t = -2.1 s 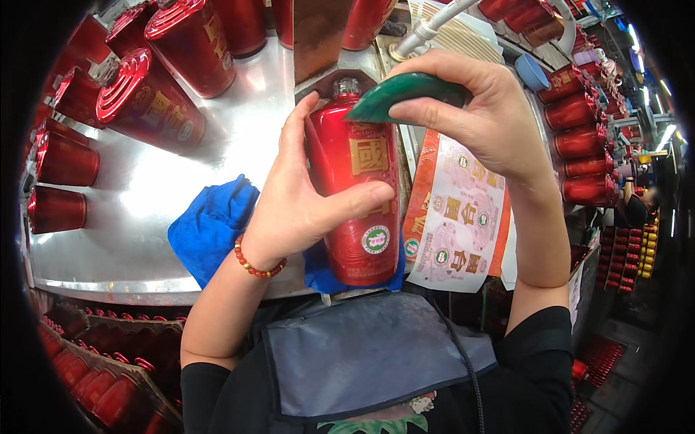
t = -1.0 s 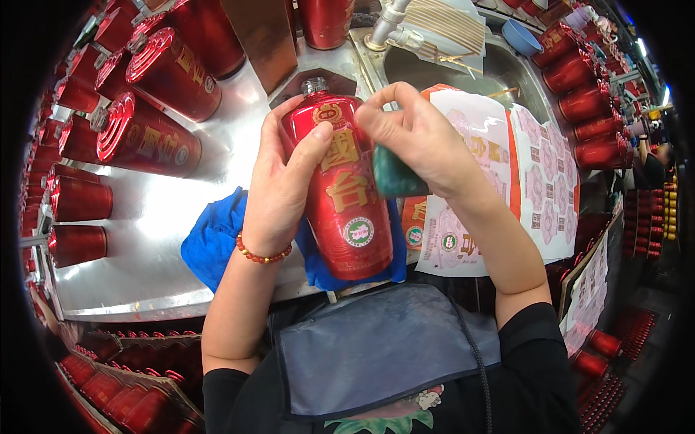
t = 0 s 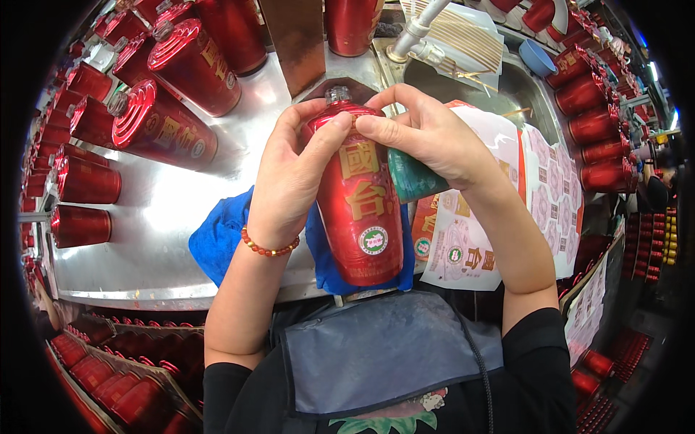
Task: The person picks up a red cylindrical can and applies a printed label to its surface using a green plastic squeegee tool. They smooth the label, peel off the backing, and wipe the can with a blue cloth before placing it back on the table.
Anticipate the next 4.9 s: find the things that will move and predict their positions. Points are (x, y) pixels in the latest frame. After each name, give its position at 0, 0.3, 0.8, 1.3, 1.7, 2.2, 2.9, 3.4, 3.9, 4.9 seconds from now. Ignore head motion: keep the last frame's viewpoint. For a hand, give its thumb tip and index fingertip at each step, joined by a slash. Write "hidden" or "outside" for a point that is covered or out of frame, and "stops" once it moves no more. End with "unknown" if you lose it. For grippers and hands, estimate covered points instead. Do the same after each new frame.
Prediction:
green plastic squeegee: (413, 177) (412, 177) (415, 166) (417, 167) (416, 172) (398, 101) (389, 63) (373, 104) (432, 92) (443, 107)
left hand: (341, 114)/(332, 104) (342, 113)/(332, 106) (347, 127)/(331, 106) (345, 128)/(332, 105) (339, 121)/(333, 106) (359, 139)/(331, 107) (367, 154)/(324, 110) (400, 250)/(310, 127) (372, 218)/(298, 130) (354, 153)/(327, 106)
right hand: (355, 120)/(362, 117) (357, 121)/(362, 116) (356, 113)/(367, 113) (359, 109)/(367, 110) (356, 125)/(368, 116) (392, 111)/(375, 73) (378, 76)/(366, 50) (368, 124)/(357, 94) (418, 90)/(424, 75) (437, 25)/(378, 61)

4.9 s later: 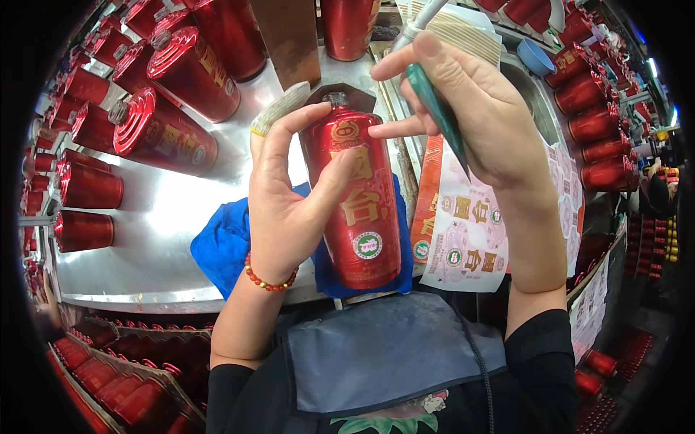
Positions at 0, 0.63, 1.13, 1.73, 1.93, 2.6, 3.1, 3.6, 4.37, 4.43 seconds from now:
green plastic squeegee: (437, 111) (428, 114) (419, 104) (403, 116) (429, 139) (421, 202) (425, 179) (423, 185) (423, 211) (422, 212)
left hand: (350, 158)/(323, 111) (353, 158)/(330, 114) (341, 152)/(328, 111) (346, 140)/(346, 120) (351, 143)/(343, 133) (355, 162)/(320, 101) (349, 156)/(330, 111) (325, 136)/(329, 108) (343, 157)/(318, 106) (347, 161)/(318, 105)
right hand: (428, 29)/(371, 66) (413, 28)/(371, 80) (415, 67)/(405, 71) (400, 89)/(381, 92) (403, 92)/(387, 111) (364, 154)/(373, 142) (375, 116)/(382, 107) (372, 127)/(378, 107) (376, 152)/(367, 112) (376, 160)/(367, 114)

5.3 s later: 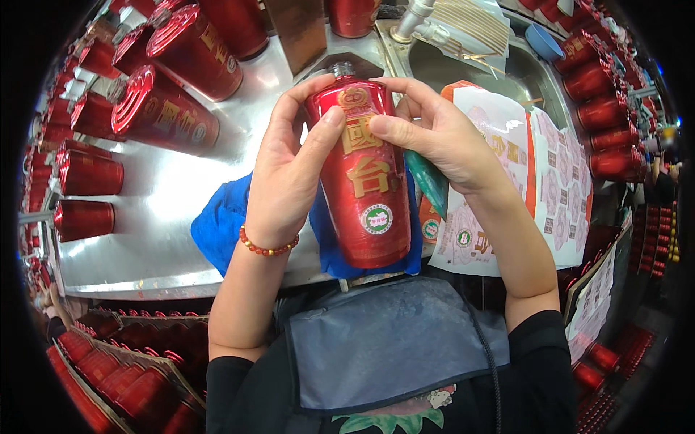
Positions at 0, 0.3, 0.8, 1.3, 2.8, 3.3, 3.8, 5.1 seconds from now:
green plastic squeegee: (428, 181) (434, 161) (434, 160) (433, 157) (386, 67) (378, 84) (420, 106) (430, 236)
left hand: (333, 111)/(331, 82) (335, 99)/(337, 81) (340, 97)/(339, 83) (355, 102)/(342, 87) (390, 173)/(308, 91) (401, 201)/(303, 98) (388, 194)/(295, 98) (277, 200)/(243, 166)
right hand: (367, 122)/(370, 90) (370, 101)/(370, 84) (370, 100)/(368, 87) (369, 96)/(367, 90) (387, 82)/(376, 50) (384, 81)/(382, 60) (419, 108)/(418, 95) (440, 235)/(431, 218)

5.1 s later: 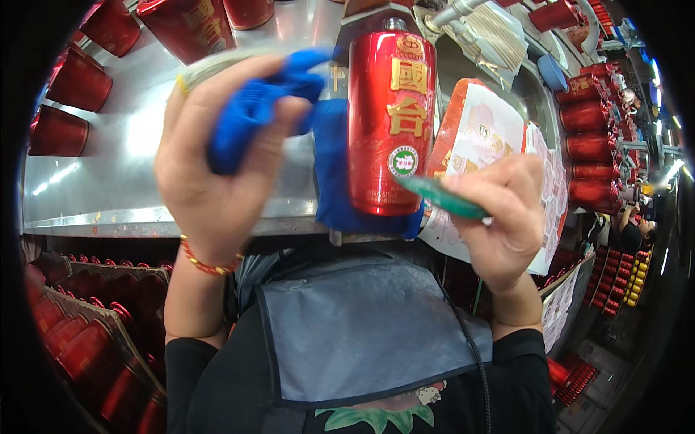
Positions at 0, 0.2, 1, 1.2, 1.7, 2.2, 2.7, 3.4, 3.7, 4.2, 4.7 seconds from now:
green plastic squeegee: (443, 197) (534, 179) (515, 175) (520, 177) (507, 145) (450, 40) (454, 20) (422, 100) (404, 120) (424, 113) (423, 93)
crumpled blue cloth: (261, 109) (386, 136) (417, 119) (403, 88) (314, 164) (189, 144) stops
left hand: (303, 120)/(282, 71) (424, 209)/(450, 139) (421, 196)/(431, 95) (430, 141)/(430, 54) (311, 191)/(295, 150) (375, 153)/(325, 41) (403, 116)/(346, 31) (402, 184)/(332, 56) (393, 242)/(362, 93) (393, 213)/(361, 92) (391, 213)/(361, 91)
right hand: (449, 200)/(452, 177) (515, 185)/(533, 175) (504, 178)/(516, 172) (510, 178)/(521, 173) (494, 150)/(509, 133) (442, 53)/(436, 28) (439, 40)/(435, 14) (446, 118)/(424, 82) (450, 118)/(424, 84) (452, 113)/(440, 79) (450, 107)/(427, 72)

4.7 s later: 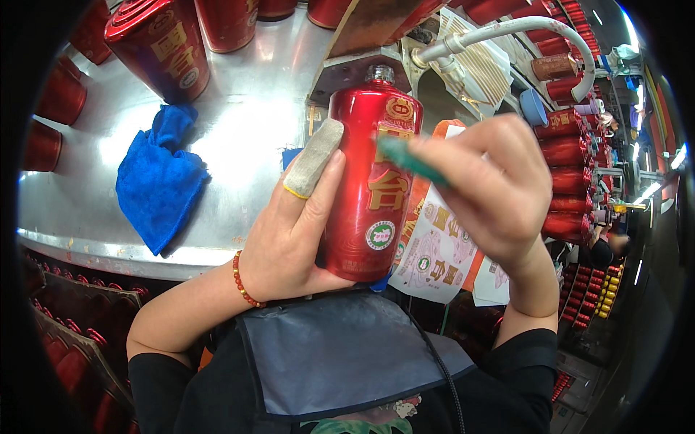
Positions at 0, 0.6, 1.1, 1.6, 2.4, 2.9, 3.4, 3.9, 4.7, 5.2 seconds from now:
green plastic squeegee: (408, 158) (391, 192) (434, 161) (493, 174) (467, 167) (408, 169) (394, 174) (434, 168) (424, 105) (475, 80)
left hand: (363, 264)/(343, 147) (363, 264)/(344, 146) (367, 264)/(352, 150) (410, 291)/(399, 156) (395, 276)/(394, 198) (372, 263)/(400, 243) (383, 268)/(398, 243) (380, 273)/(392, 231) (396, 278)/(403, 193) (397, 274)/(415, 177)
right hand: (434, 171)/(417, 141) (424, 184)/(407, 156) (435, 177)/(430, 148) (471, 180)/(492, 159) (452, 175)/(466, 155) (433, 186)/(413, 155) (433, 180)/(413, 148) (438, 174)/(442, 148) (421, 115)/(420, 86) (462, 86)/(464, 65)

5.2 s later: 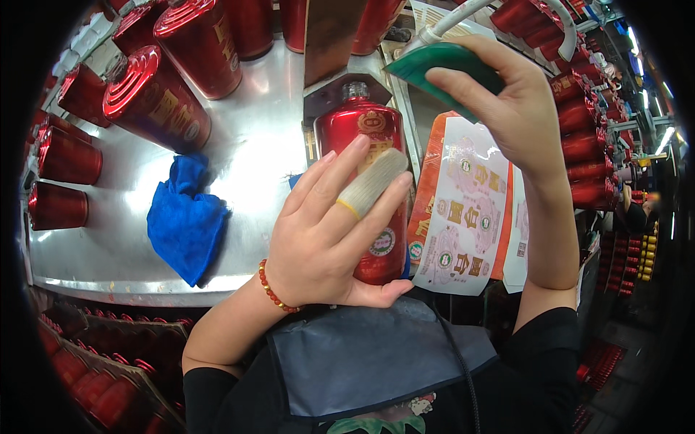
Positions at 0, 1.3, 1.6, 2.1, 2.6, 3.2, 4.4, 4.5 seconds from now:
green plastic squeegee: (445, 71) (400, 167) (376, 178) (438, 143) (449, 156) (465, 159) (431, 161) (457, 164)
left hand: (408, 274)/(406, 181) (388, 268)/(385, 218) (391, 267)/(396, 223) (386, 266)/(391, 221) (405, 260)/(388, 164) (375, 237)/(365, 152) (369, 281)/(314, 157) (371, 266)/(313, 152)
right hand: (433, 80)/(430, 58) (425, 181)/(405, 157) (413, 186)/(388, 161) (428, 162)/(430, 140) (441, 166)/(451, 145) (454, 171)/(465, 151) (426, 175)/(431, 151) (434, 183)/(439, 162)

